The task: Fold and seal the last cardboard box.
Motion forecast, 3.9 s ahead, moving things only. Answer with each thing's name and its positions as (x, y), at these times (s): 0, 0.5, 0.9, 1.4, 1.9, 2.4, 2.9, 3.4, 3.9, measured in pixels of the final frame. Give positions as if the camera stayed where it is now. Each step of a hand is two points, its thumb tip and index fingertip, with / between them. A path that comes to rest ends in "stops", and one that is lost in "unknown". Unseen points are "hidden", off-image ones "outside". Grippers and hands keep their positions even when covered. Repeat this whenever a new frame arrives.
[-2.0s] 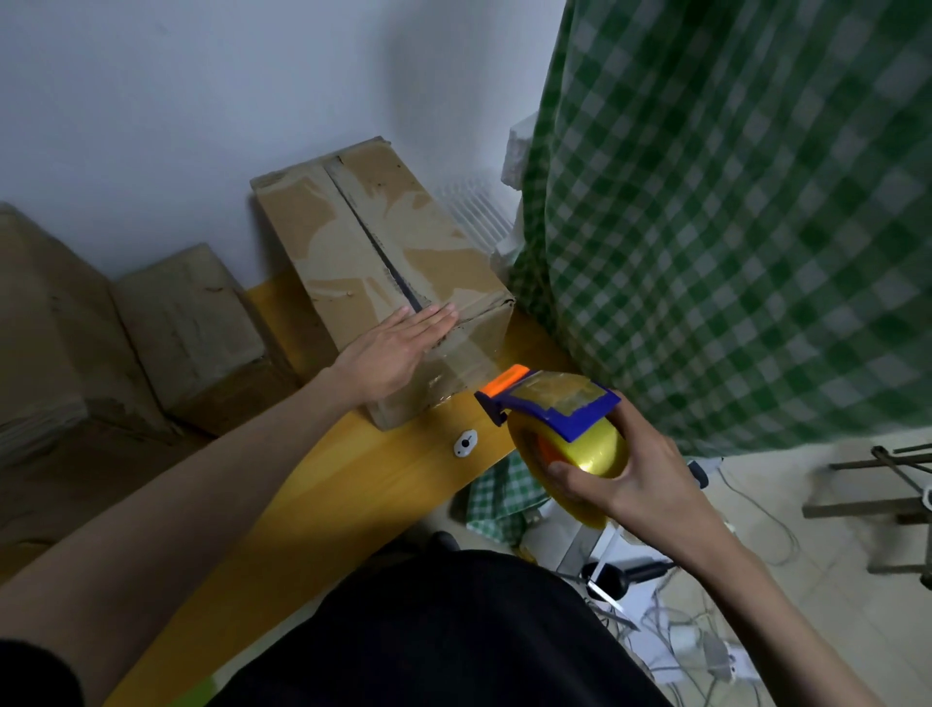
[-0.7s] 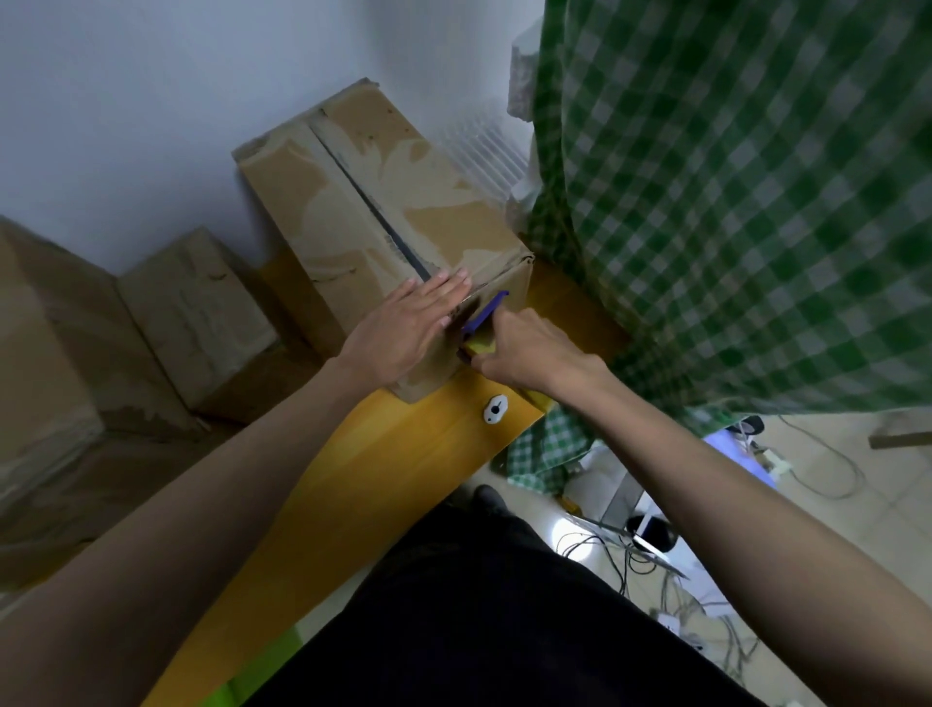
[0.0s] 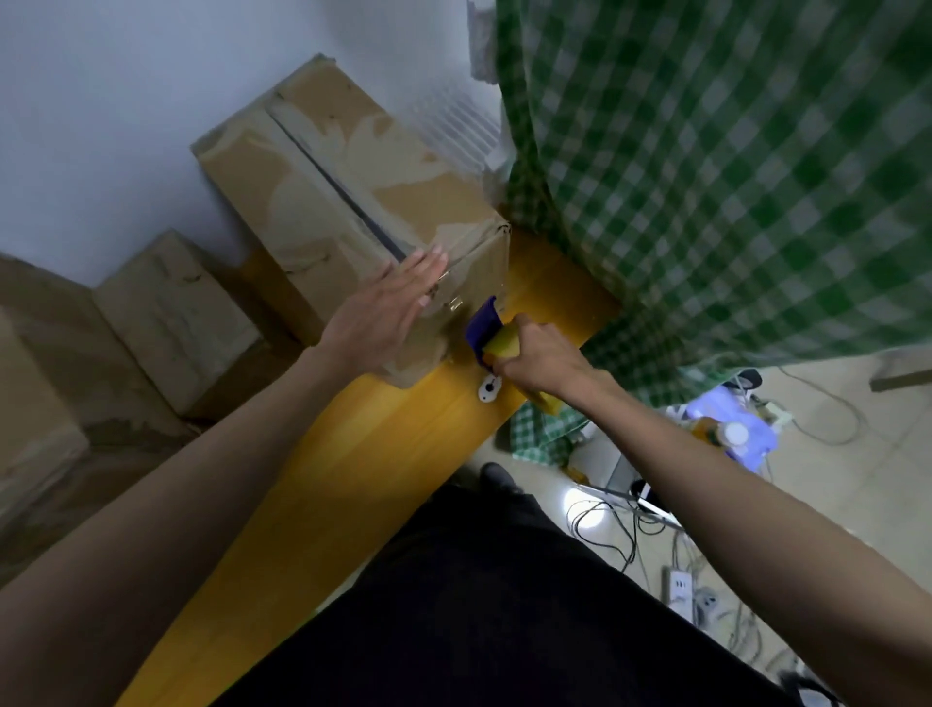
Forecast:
long cardboard box: (357, 208) (353, 205) (345, 223) (345, 233) (358, 239) (365, 244) (370, 263) (374, 269) (369, 277)
orange and blue tape dispenser with tape roll: (502, 347) (547, 328) (580, 293) (426, 191) (407, 186) (419, 205) (412, 206) stops
left hand: (423, 295)/(439, 254) (447, 311)/(441, 212) (430, 340)/(419, 260) (381, 283)/(357, 240) (347, 208)/(330, 167) (321, 138)/(303, 101) (304, 112)/(306, 103) (301, 114)/(304, 116) (282, 128)/(298, 127)
right hand: (491, 360)/(511, 333) (536, 342)/(555, 310) (570, 302)/(600, 263) (427, 233)/(438, 152) (410, 237)/(424, 154) (412, 265)/(422, 178) (409, 276)/(410, 187) (410, 276)/(414, 188) (409, 281)/(409, 194)

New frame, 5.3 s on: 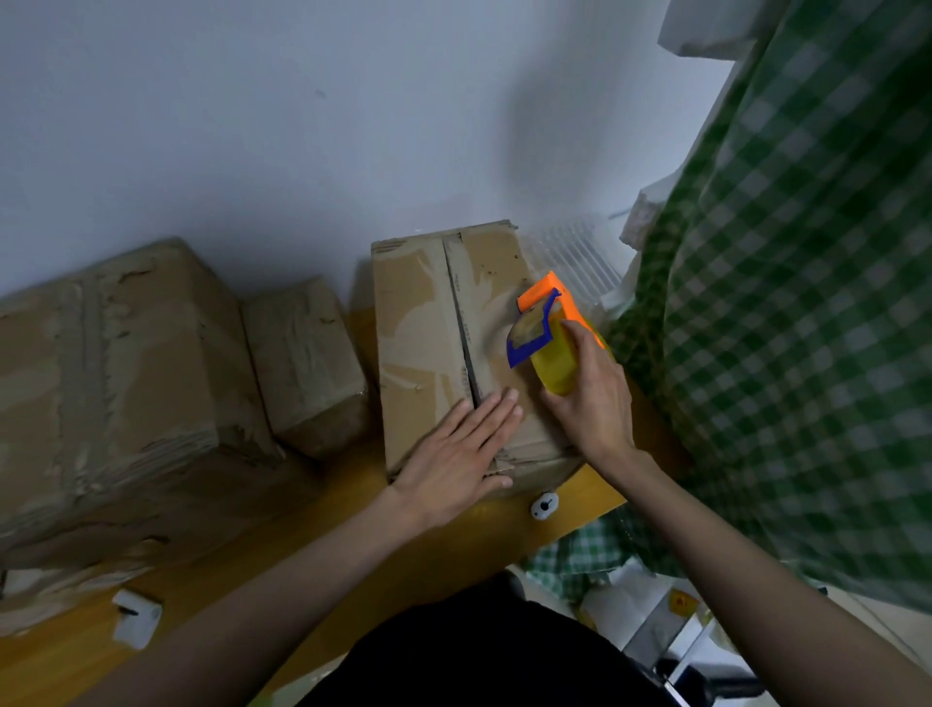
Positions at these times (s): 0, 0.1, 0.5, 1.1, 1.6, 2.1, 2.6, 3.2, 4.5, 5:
long cardboard box: (466, 350) (467, 352) (470, 376) (476, 387) stops
orange and blue tape dispenser with tape roll: (550, 335) (555, 338) (597, 325) (587, 360) (551, 387) (524, 377) (474, 401) (486, 293) (519, 215) (530, 216)
left hand: (514, 472)/(510, 401) (510, 470)/(514, 407) (482, 501)/(502, 448) (494, 462)/(498, 416) (456, 302)/(469, 311) (442, 322)/(447, 325) (429, 323)/(436, 307) (426, 268)/(424, 265) (426, 246)/(415, 240) (430, 242)/(419, 244)
right hand: (538, 388)/(566, 322) (547, 386)/(574, 320) (584, 377)/(609, 324) (580, 406)/(610, 330) (554, 438)/(570, 349) (532, 437)/(546, 347) (499, 421)/(497, 383) (494, 343)/(507, 267) (515, 229)/(517, 192) (539, 231)/(559, 191)

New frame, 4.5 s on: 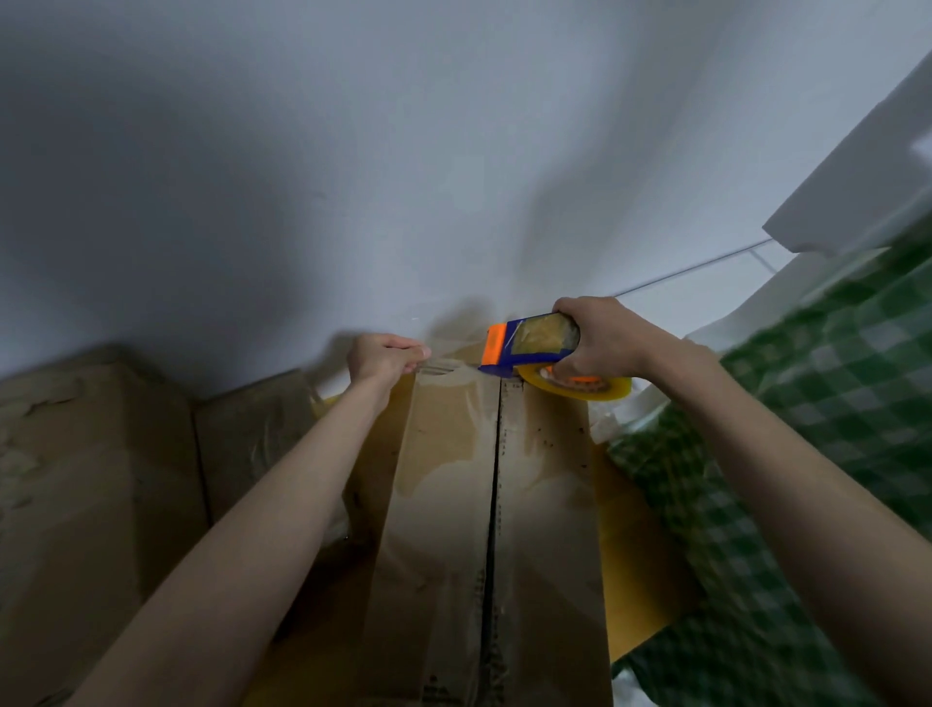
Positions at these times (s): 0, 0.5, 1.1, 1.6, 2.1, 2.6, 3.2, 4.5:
long cardboard box: (491, 532) (491, 532) (471, 542) (428, 645) (397, 673) (394, 658) (381, 664) (356, 659)
orange and blue tape dispenser with tape roll: (550, 354) (561, 351) (564, 364) (584, 479) (589, 522) (613, 540) (653, 613) outside
left hand: (430, 358)/(418, 352) (435, 355)/(422, 358) (447, 373)/(439, 360) (470, 463)/(456, 413) (475, 495)/(465, 438) (480, 507)/(474, 447) (490, 524)/(481, 453) (580, 650)/(549, 521)
right hand: (546, 372)/(549, 326) (573, 373)/(594, 325) (575, 386)/(595, 343) (597, 514)/(626, 470) (592, 565)/(624, 539) (619, 570)/(649, 540) (656, 655)/(700, 621) outside/(777, 689)

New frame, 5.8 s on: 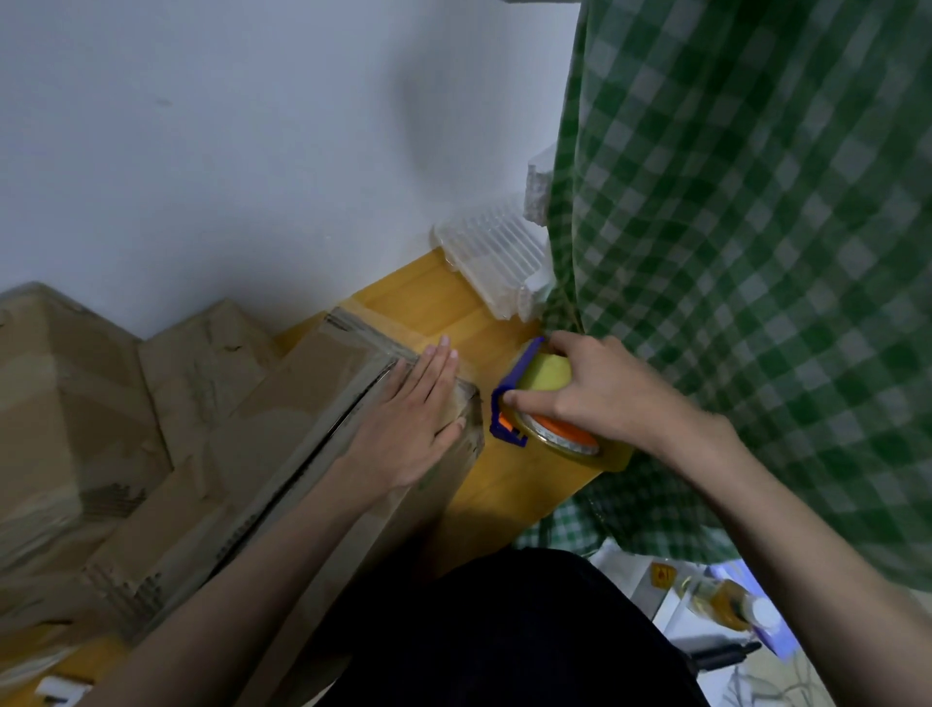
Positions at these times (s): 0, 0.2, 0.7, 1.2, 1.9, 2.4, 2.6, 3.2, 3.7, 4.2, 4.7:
long cardboard box: (291, 488) (291, 488) (291, 488) (291, 488) (291, 488) (291, 488) (291, 488) (299, 465) stops
orange and blue tape dispenser with tape roll: (546, 401) (531, 462) (552, 420) (560, 410) (536, 420) (530, 419) (529, 422) (539, 417) stops
left hand: (464, 412)/(451, 348) (455, 406)/(439, 342) (473, 376)/(444, 322) (479, 392)/(468, 314) (458, 417)/(465, 367) (459, 418)/(466, 367) (457, 416)/(464, 367) (441, 403)/(451, 363) (376, 343)/(375, 316) (339, 305)/(338, 311) (344, 312)/(355, 312)
right hand: (498, 392)/(533, 368) (516, 472)/(539, 427) (536, 424)/(578, 406) (546, 417)/(589, 400) (516, 455)/(533, 419) (536, 461)/(524, 415) (535, 460)/(527, 422) (466, 379)/(479, 382) (459, 373)/(483, 385) (460, 371)/(477, 373) (461, 357)/(448, 348)

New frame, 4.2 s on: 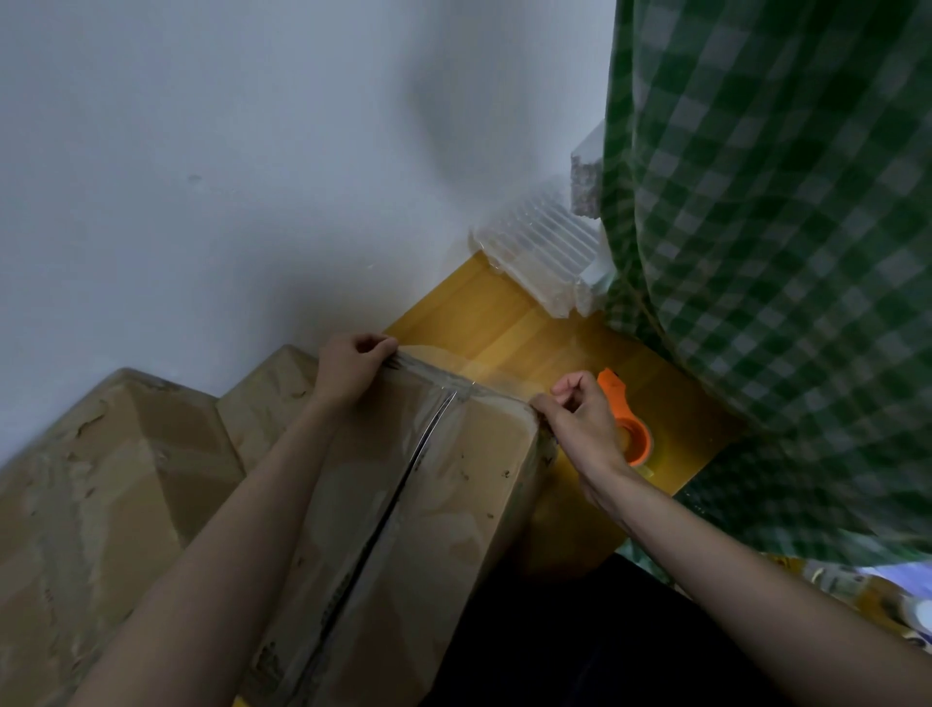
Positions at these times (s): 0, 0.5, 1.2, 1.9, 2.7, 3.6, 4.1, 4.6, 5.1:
long cardboard box: (390, 513) (390, 513) (390, 513) (390, 513) (390, 513) (420, 469) (419, 469) (411, 401) (398, 377)
left hand: (394, 342)/(394, 348) (401, 350)/(411, 347) (418, 363)/(412, 356) (411, 354)/(406, 335) (396, 361)/(399, 342) (366, 343)/(347, 318) (411, 452)/(413, 405) (421, 402)/(401, 361) (477, 526)/(449, 455)
right hand: (532, 396)/(550, 395) (531, 383)/(516, 375) (523, 404)/(523, 401) (532, 400)/(523, 393) (525, 407)/(535, 416) (465, 300)/(468, 264) (476, 388)/(491, 341) (457, 328)/(460, 303) (604, 433)/(603, 428)

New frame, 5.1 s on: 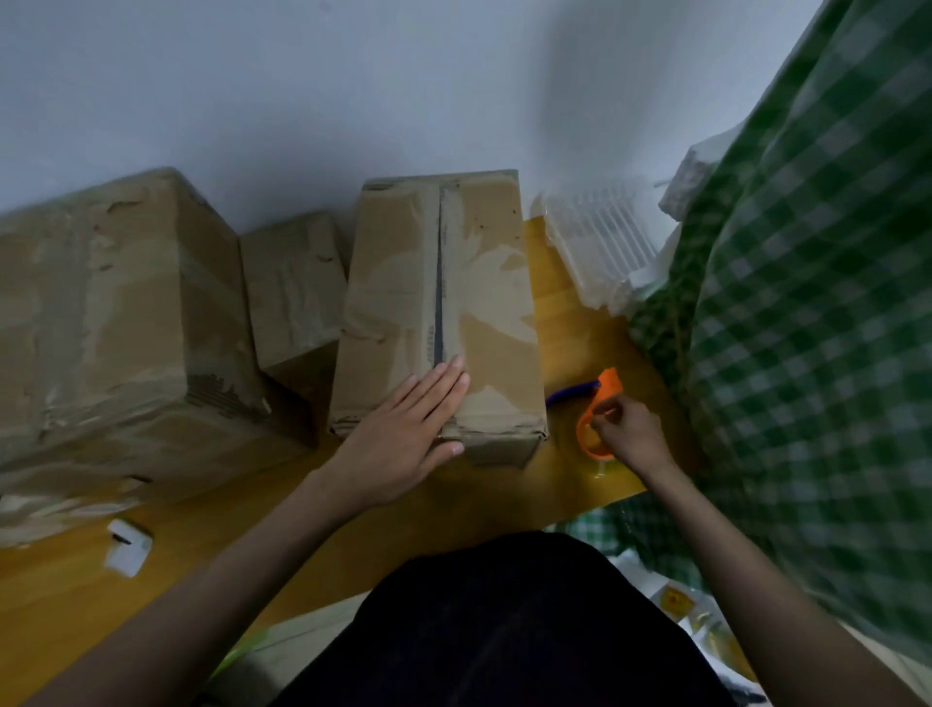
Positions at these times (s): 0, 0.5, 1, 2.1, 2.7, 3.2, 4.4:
orange and blue tape dispenser with tape roll: (597, 423) (602, 417) (599, 423) (544, 349) (507, 358) (506, 359) (508, 309)
left hand: (464, 441)/(463, 372) (466, 390)/(463, 332) (460, 389)/(458, 332) (422, 294)/(448, 289) (401, 307)/(427, 315) (402, 331)/(422, 332) (430, 277)/(449, 297)
right hand: (594, 418)/(594, 414) (562, 407)/(608, 401) (566, 411)/(591, 428) (566, 367)/(559, 355) (531, 374)/(513, 358) (536, 379)/(510, 358) (506, 366)/(511, 294)

